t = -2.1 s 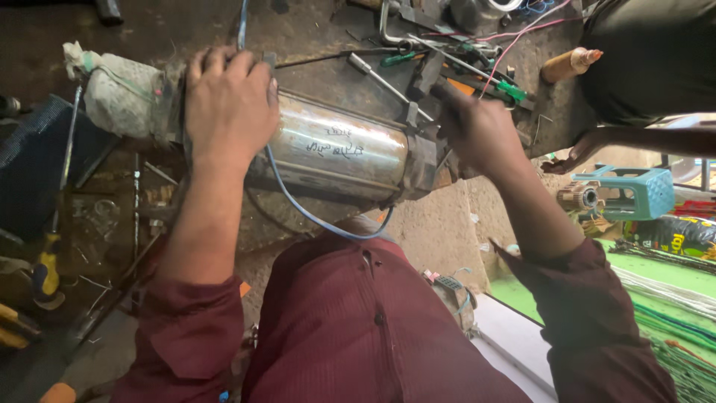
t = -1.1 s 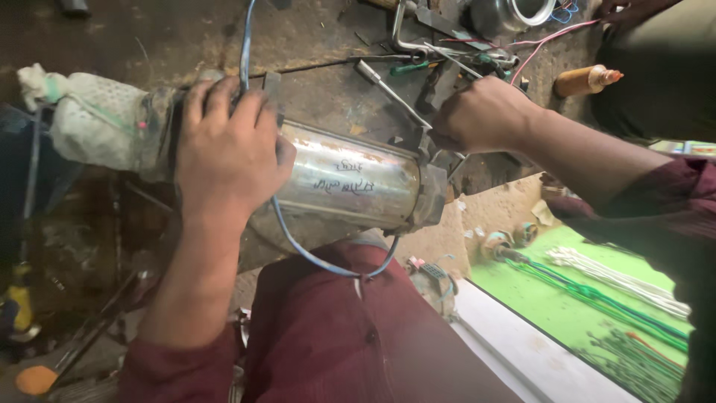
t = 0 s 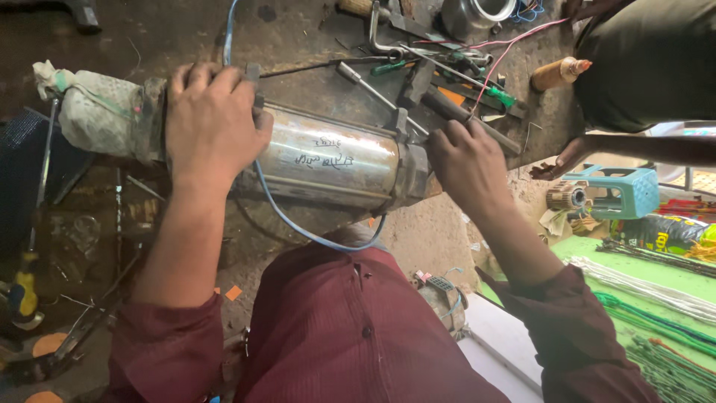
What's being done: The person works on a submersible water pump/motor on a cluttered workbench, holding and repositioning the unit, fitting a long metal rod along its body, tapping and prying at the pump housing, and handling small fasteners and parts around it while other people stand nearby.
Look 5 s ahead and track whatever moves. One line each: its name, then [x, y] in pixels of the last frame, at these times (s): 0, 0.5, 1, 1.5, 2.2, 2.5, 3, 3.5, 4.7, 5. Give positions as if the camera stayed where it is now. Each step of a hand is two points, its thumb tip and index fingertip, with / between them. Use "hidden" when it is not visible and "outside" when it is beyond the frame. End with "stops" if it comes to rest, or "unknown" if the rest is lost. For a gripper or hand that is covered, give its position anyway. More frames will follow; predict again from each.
right hand: [433, 149]/[437, 146] [440, 147]/[439, 137] [433, 152]/[440, 149] [445, 147]/[443, 141] [440, 151]/[441, 141] [442, 147]/[443, 140] [452, 139]/[449, 138] [448, 141]/[447, 137] [441, 114]/[437, 103] [450, 119]/[460, 101]

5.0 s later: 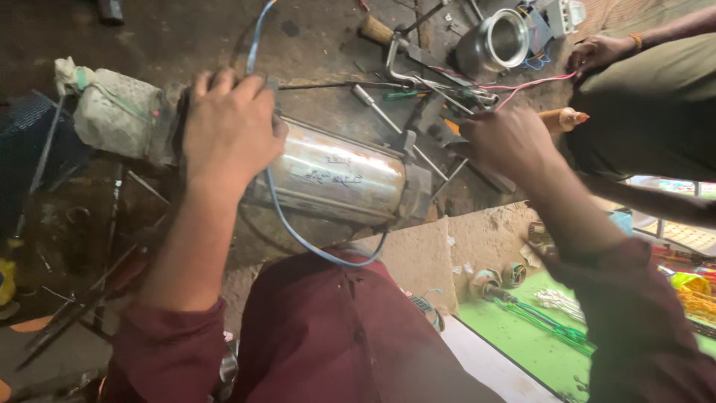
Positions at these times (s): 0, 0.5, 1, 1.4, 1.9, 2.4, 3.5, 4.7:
left hand: [279, 120]/[265, 105] [276, 115]/[261, 105] [282, 120]/[266, 105] [284, 123]/[267, 104] [282, 123]/[267, 106] [280, 121]/[266, 107] [265, 110]/[264, 90] outside/[290, 17]
right hand: [453, 156]/[464, 140] [442, 179]/[439, 163] [438, 178]/[439, 172] [440, 172]/[443, 168] [441, 174]/[440, 167] [444, 168]/[444, 162] [472, 145]/[472, 131] [395, 150]/[393, 142]

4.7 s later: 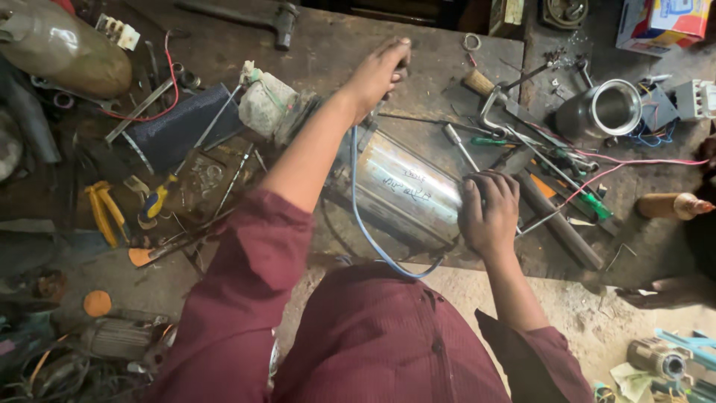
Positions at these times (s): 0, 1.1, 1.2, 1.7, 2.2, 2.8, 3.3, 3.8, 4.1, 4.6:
steel submersible pump with blue cable: [365, 170] [354, 194] [348, 194] [352, 191] [351, 187] [351, 179] [366, 174] stops
heavy wooden-handled hammer: [544, 206] [544, 206] [544, 206] [544, 206] [544, 206] [544, 206] [544, 206] [544, 206] [544, 206] [531, 176]
left hand: [409, 39]/[406, 60] [385, 106]/[387, 118] [385, 103]/[383, 124] [378, 109]/[375, 134] [378, 116]/[373, 142] [399, 98]/[404, 96] [423, 25]/[410, 35] [489, 219]/[483, 183] [354, 232]/[351, 220] [288, 287]/[283, 279]
right hand: [470, 184]/[470, 178] [467, 167]/[472, 183] [466, 168]/[471, 184] [471, 172]/[474, 187] [472, 176]/[476, 192] [474, 167]/[478, 183] [469, 165]/[479, 151] [495, 213]/[500, 200] [544, 188]/[558, 168] [512, 182]/[529, 164]

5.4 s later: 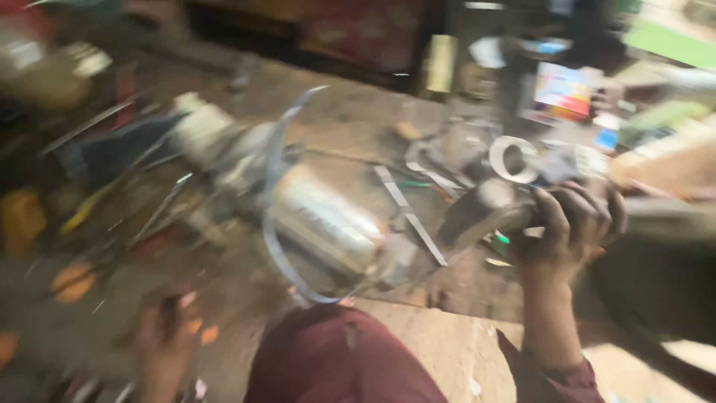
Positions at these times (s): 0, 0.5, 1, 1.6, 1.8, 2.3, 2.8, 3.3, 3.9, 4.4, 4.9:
steel submersible pump with blue cable: [291, 201] [291, 201] [275, 188] [288, 191] [288, 187] [283, 195] [292, 190] [297, 193] [304, 190] [276, 205] [261, 177]
heavy wooden-handled hammer: [517, 213] [429, 253] [359, 215] [324, 167] [295, 104] [256, 132] [429, 166] [431, 194] [446, 213] stops
left hand: [186, 303]/[184, 294] [175, 249]/[139, 222] [189, 233]/[153, 192] [202, 235]/[180, 194] [201, 236]/[179, 193] [205, 240]/[179, 193] [206, 235]/[189, 199] [215, 238]/[192, 199] [215, 227]/[191, 193] [183, 213]/[170, 193] [217, 108]/[168, 105]
right hand: [521, 203]/[529, 198] [431, 275]/[439, 259] [365, 251]/[380, 222] [324, 198]/[341, 162] [291, 141]/[311, 109] [246, 143]/[264, 121] [416, 176]/[426, 150] [428, 199]/[432, 195] [414, 254]/[414, 231] [416, 260]/[402, 245] [409, 246]/[395, 237]

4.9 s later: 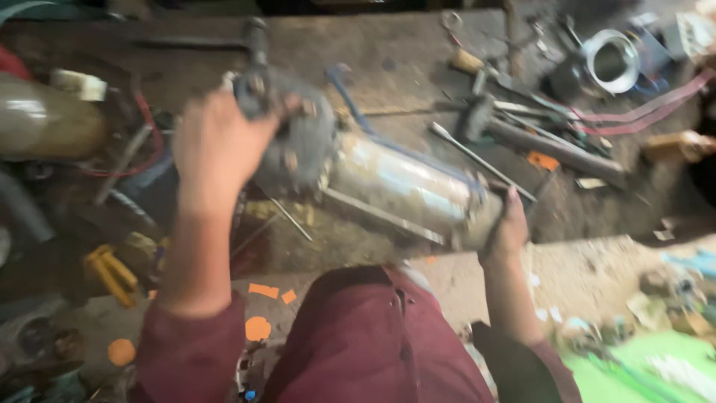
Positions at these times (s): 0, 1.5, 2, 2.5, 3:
left hand: [293, 108]/[230, 118] [361, 301]/[337, 296] [409, 305]/[388, 301] [394, 295]/[373, 286] [349, 326]/[334, 323]
right hand: [514, 191]/[491, 183] [471, 223]/[469, 217] [463, 197]/[456, 201] [464, 205]/[452, 211] [468, 219]/[460, 212]

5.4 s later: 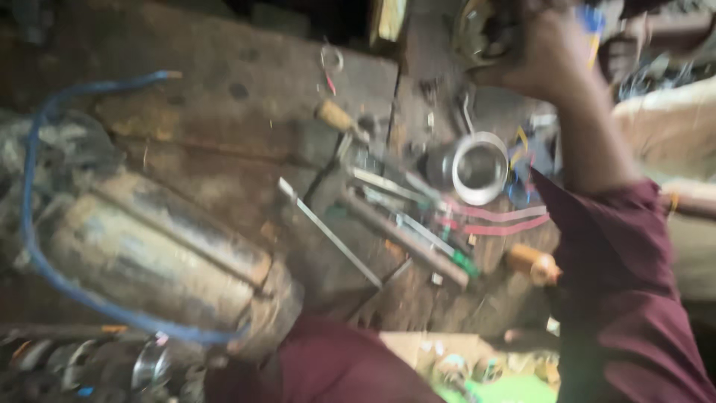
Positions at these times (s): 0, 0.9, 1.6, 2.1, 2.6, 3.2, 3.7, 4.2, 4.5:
round metal end cover: [483, 31] [407, 326] [405, 333] stops
left hand: [208, 370]/[203, 367] [130, 402]/[114, 390] outside [174, 377]/[168, 360] outside/[183, 381] outside/[160, 402] outside outside/[156, 401] outside
right hand: [471, 80]/[505, 1] [393, 337]/[415, 326] [418, 337]/[414, 325] [408, 320]/[410, 310] [409, 329]/[420, 319] [317, 294]/[316, 286] [279, 331]/[291, 305] [271, 313]/[283, 301] [278, 298]/[275, 301]

